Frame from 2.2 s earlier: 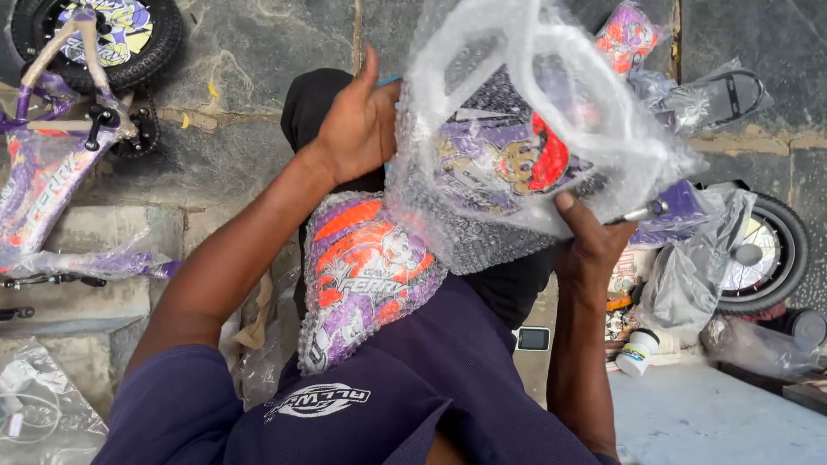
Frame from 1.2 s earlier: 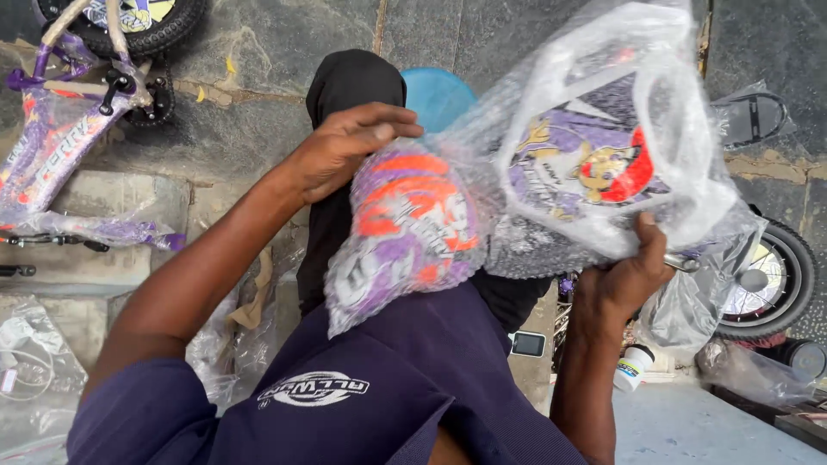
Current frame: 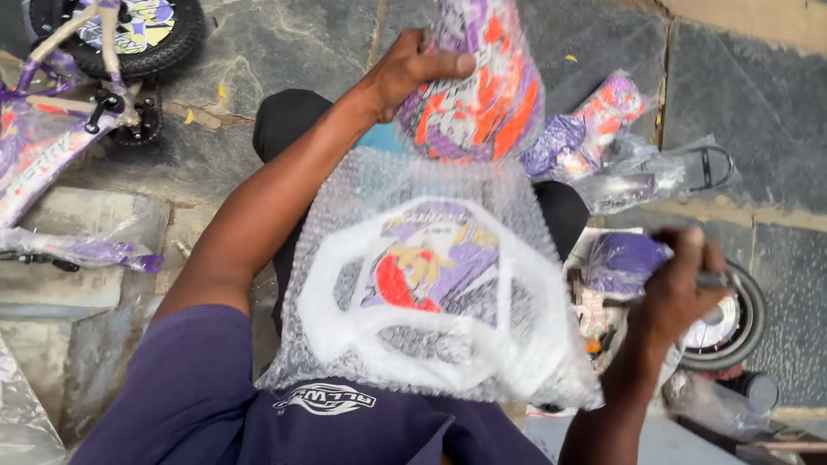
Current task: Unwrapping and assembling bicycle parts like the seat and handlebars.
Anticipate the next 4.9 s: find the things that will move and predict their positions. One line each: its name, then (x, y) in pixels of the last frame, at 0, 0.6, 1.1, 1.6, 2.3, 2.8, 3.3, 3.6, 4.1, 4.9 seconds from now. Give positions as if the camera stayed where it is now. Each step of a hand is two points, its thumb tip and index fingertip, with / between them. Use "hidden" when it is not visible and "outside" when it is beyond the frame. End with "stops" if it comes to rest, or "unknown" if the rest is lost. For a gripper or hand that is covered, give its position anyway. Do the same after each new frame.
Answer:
bubble-wrapped purple and orange bicycle seat with post: (476, 90) (470, 107) (456, 116) (460, 119) (467, 117) (454, 118) (475, 124) (468, 110) (463, 134) (584, 201)
bubble-wrapped white backrest with cartoon print: (433, 284) (405, 291) (402, 293) (405, 300) (407, 300) (400, 297) (408, 295) (403, 286) (349, 267) (388, 134)
metal offset ring wrench: (704, 278) (599, 178) (535, 118) (539, 125) (565, 151) (512, 196) (597, 178) (578, 184) (536, 230) (751, 123)
left hand: (460, 62)/(470, 54) (417, 69)/(434, 83) (423, 177)/(424, 164) (423, 177)/(426, 168) (428, 174)/(429, 172) (420, 174)/(423, 172) (405, 184)/(410, 182) (392, 201)/(399, 200) (431, 206)/(436, 209) (514, 150)/(554, 18)
right hand: (678, 231)/(649, 229) (555, 82)/(516, 94) (524, 96)/(508, 124) (528, 97)/(519, 132) (585, 111)/(559, 127) (499, 182)/(491, 187) (594, 143)/(567, 158) (571, 196)/(556, 174) (463, 260)/(459, 214) (524, 129)/(555, 102)

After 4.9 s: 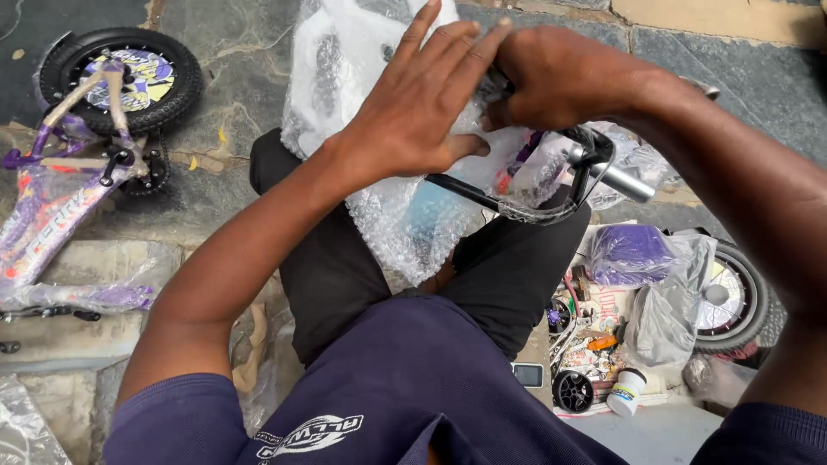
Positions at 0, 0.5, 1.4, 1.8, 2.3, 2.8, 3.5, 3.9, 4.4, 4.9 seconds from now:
bubble-wrapped purple and orange bicycle seat with post: (543, 165) (528, 147) (510, 193) (509, 190) (509, 189) (514, 189) (521, 189) stops
bubble-wrapped white backrest with cartoon print: (375, 142) (420, 222) (398, 241) (402, 240) (402, 241) (411, 244) (418, 236) (417, 238) (416, 232) (417, 239)
metal offset ring wrench: (678, 84) (666, 159) (650, 259) (747, 226) (699, 198) (637, 161) (628, 215) (681, 197) (655, 210) (593, 228)
left hand: (485, 141)/(494, 25) (447, 147)/(450, 128) (434, 170)/(444, 163) (441, 166)/(456, 157) (444, 171)/(453, 166) (447, 171)/(456, 155) (455, 174)/(452, 169) (458, 173)/(452, 168) (455, 174)/(462, 163) (455, 173)/(455, 165)
right hand: (491, 122)/(515, 96) (723, 50)/(729, 59) (655, 251)/(642, 235) (771, 254)/(765, 237) (739, 201)/(712, 196) (627, 143)/(633, 159) (664, 204)/(649, 208) (705, 183)/(683, 190) (672, 203)/(652, 219) (602, 225)/(598, 225)

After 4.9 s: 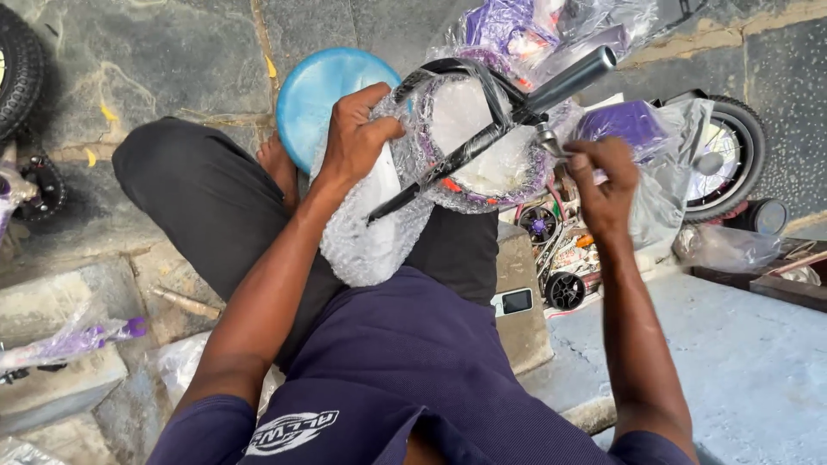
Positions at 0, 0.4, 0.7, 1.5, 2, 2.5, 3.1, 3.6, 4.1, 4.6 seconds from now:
bubble-wrapped purple and orange bicycle seat with post: (481, 136) (466, 138) (464, 137) (459, 139) (465, 137) (462, 138) (465, 138) (469, 138) (455, 141) (461, 139)
metal offset ring wrench: (569, 155) (646, 115) (664, 96) (637, 103) (645, 86) (661, 133) (631, 106) (565, 162) (625, 65) (590, 145)
left hand: (398, 126)/(396, 115) (390, 127)/(393, 100) (389, 133)/(392, 127) (388, 129)/(401, 116) (390, 134)/(392, 105) (390, 125)/(402, 109) (396, 128)/(413, 108) (397, 129)/(413, 116) (384, 123)/(403, 93) (385, 129)/(405, 107)
right hand: (579, 151)/(575, 149) (599, 140)/(590, 138) (589, 132)/(594, 127) (566, 146)/(574, 134) (587, 127)/(588, 123) (573, 150)/(592, 141) (590, 143)/(574, 133) (565, 144)/(572, 147) (576, 128)/(590, 114) (569, 151)/(582, 148)

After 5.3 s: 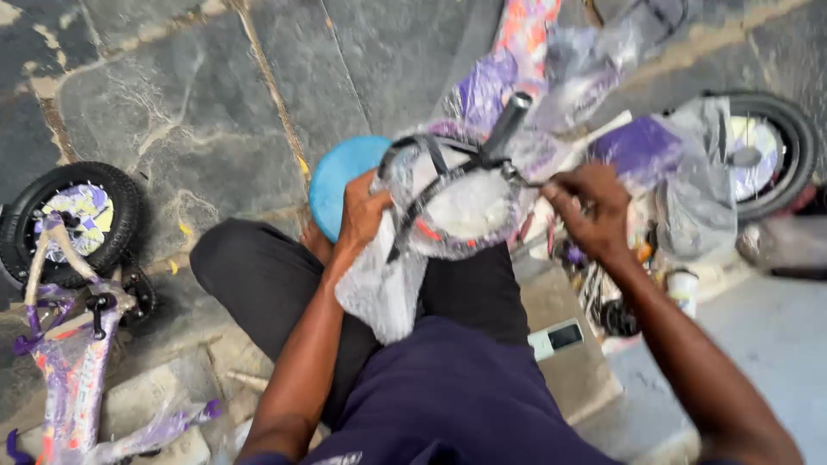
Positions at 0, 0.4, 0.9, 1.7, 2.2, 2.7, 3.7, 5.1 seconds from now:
bubble-wrapped purple and orange bicycle seat with post: (459, 194) (455, 186) (465, 193) (451, 190) (451, 182) (447, 181) (456, 190) (460, 189)
metal offset ring wrench: (553, 189) (567, 110) (588, 118) (604, 113) (545, 181) (600, 95) (614, 111) (603, 160)
right hand: (545, 178)/(557, 175) (542, 172)/(555, 156) (566, 167)/(556, 145) (543, 171)/(560, 151) (529, 172)/(540, 174) (561, 156)/(562, 138) (572, 163)/(569, 141) (550, 185)/(577, 169)

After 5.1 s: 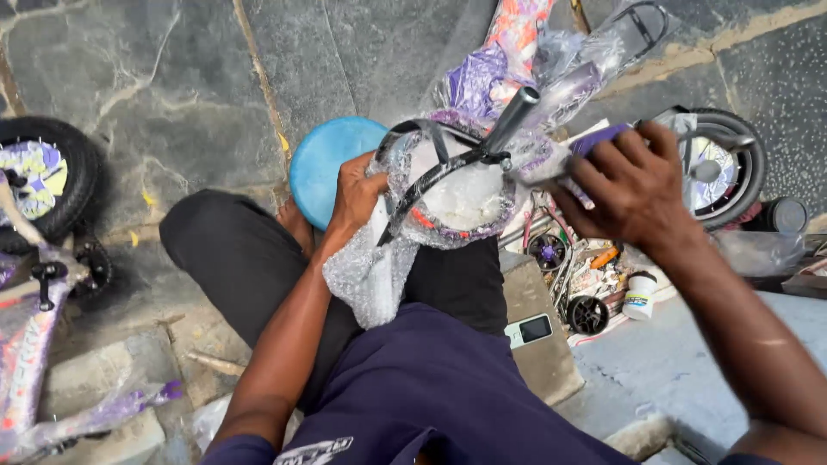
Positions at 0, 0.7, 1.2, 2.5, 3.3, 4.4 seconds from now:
bubble-wrapped purple and orange bicycle seat with post: (455, 181) (449, 180) (452, 185) (455, 180) (446, 187) (438, 180)
metal offset ring wrench: (601, 161) (564, 185) (571, 120) (566, 163) (563, 105) (584, 96)
left hand: (384, 177)/(398, 165) (384, 179)/(396, 173) (380, 184)/(395, 175) (377, 185)/(388, 177) (373, 184)/(389, 169) (367, 184)/(380, 168)
right hand: (547, 183)/(575, 168) (544, 185)/(559, 183) (553, 164)/(546, 149) (539, 173)/(562, 160) (547, 151)/(555, 133) (554, 138)/(557, 114)

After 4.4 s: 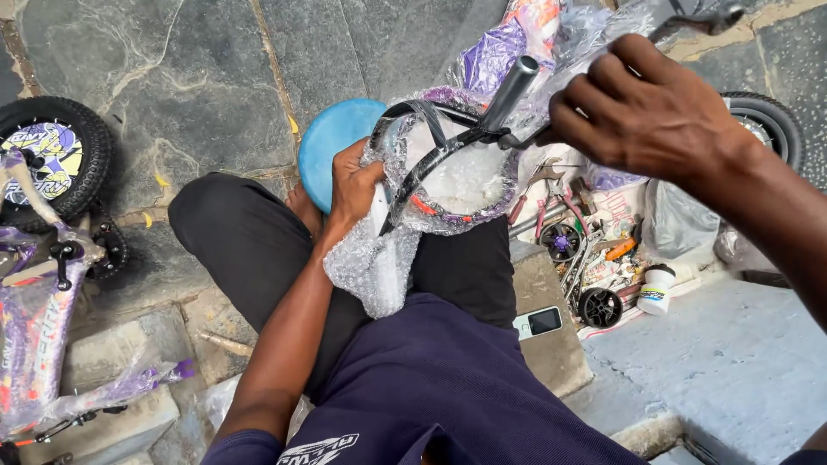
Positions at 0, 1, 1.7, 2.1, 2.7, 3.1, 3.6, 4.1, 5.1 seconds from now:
bubble-wrapped purple and orange bicycle seat with post: (452, 164) (471, 173) (468, 179) (460, 173) (460, 166) stops
metal offset ring wrench: (614, 80) (643, 102) (633, 184) (640, 109) (601, 170) (603, 106) (553, 164) (615, 81) (620, 74)
right hand: (578, 124)/(583, 99) (607, 139)/(579, 125) (572, 190)/(602, 183) (591, 144)/(597, 121) (561, 178)/(579, 174) (588, 127)/(588, 101) (541, 164)/(553, 165) (582, 129)/(581, 106) (596, 126)/(567, 109)

